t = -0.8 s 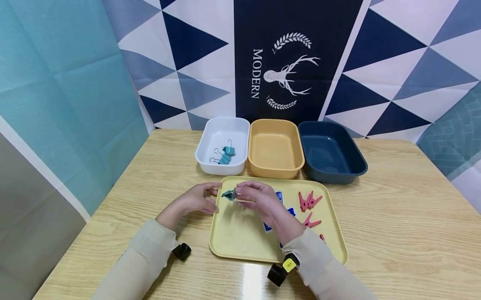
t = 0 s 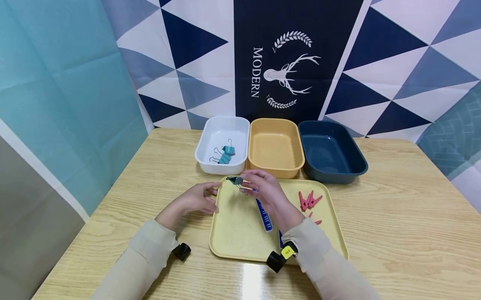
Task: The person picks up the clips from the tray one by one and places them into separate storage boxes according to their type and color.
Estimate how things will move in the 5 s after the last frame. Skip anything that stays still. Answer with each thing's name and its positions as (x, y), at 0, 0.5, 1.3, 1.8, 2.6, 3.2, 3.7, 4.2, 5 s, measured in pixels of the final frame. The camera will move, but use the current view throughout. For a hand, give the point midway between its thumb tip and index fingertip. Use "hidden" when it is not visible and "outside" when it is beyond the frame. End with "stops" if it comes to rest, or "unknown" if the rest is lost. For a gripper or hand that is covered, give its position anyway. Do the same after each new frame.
teal binder clip: (236, 181) (237, 175) (236, 169) (237, 164) (237, 157) (234, 154) (230, 152) (230, 152) (231, 161)
right hand: (251, 174) (251, 169) (250, 164) (251, 159) (249, 152) (246, 150) (242, 147) (241, 146) (246, 146)

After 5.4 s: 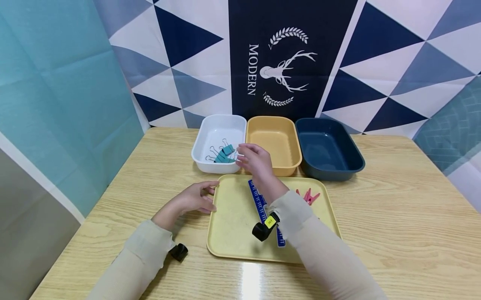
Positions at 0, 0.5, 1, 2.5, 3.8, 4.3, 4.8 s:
right hand: (246, 147) (249, 150) (252, 156) (265, 183) (270, 200) (270, 196) (269, 193)

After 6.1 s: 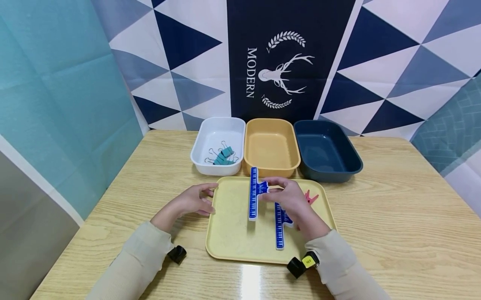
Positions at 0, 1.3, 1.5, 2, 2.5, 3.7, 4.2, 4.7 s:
long blue plastic clip: (256, 193) (260, 179) (261, 177) (263, 172) (263, 167) (267, 160) (269, 156) (270, 153)
right hand: (269, 189) (273, 176) (275, 175) (277, 170) (276, 165) (281, 158) (283, 155) (284, 151)

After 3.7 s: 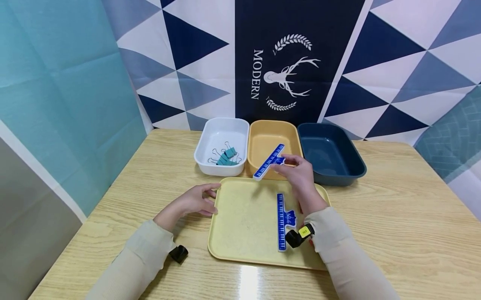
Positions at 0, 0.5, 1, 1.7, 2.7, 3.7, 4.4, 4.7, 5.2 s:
long blue plastic clip: (271, 162) (273, 157) (274, 154) (274, 150) (272, 146) (271, 155) stops
right hand: (284, 160) (287, 157) (288, 153) (287, 148) (286, 143) (297, 139) (297, 140) (299, 142) (301, 145)

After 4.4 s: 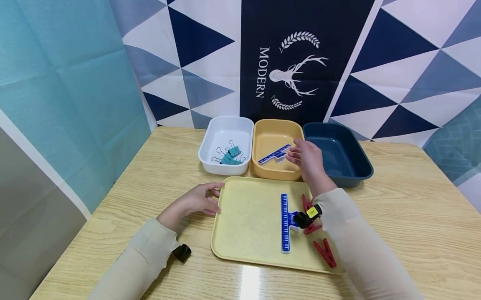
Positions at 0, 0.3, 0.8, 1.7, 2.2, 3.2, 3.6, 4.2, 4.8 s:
right hand: (302, 140) (304, 143) (307, 146) (308, 156) (309, 162) (312, 171) (311, 175) (304, 186) (294, 204)

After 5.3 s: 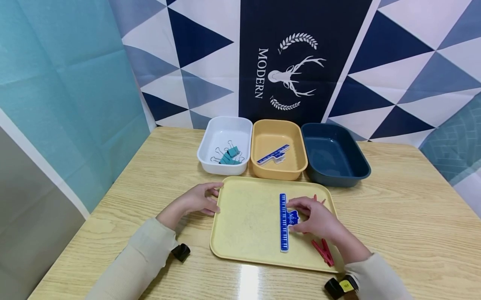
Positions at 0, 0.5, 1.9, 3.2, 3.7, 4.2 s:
long blue plastic clip: (286, 221) (285, 220) (284, 200) (288, 184) (288, 180) (288, 175)
right hand: (295, 216) (294, 221) (296, 202) (300, 187) (300, 183) (300, 179)

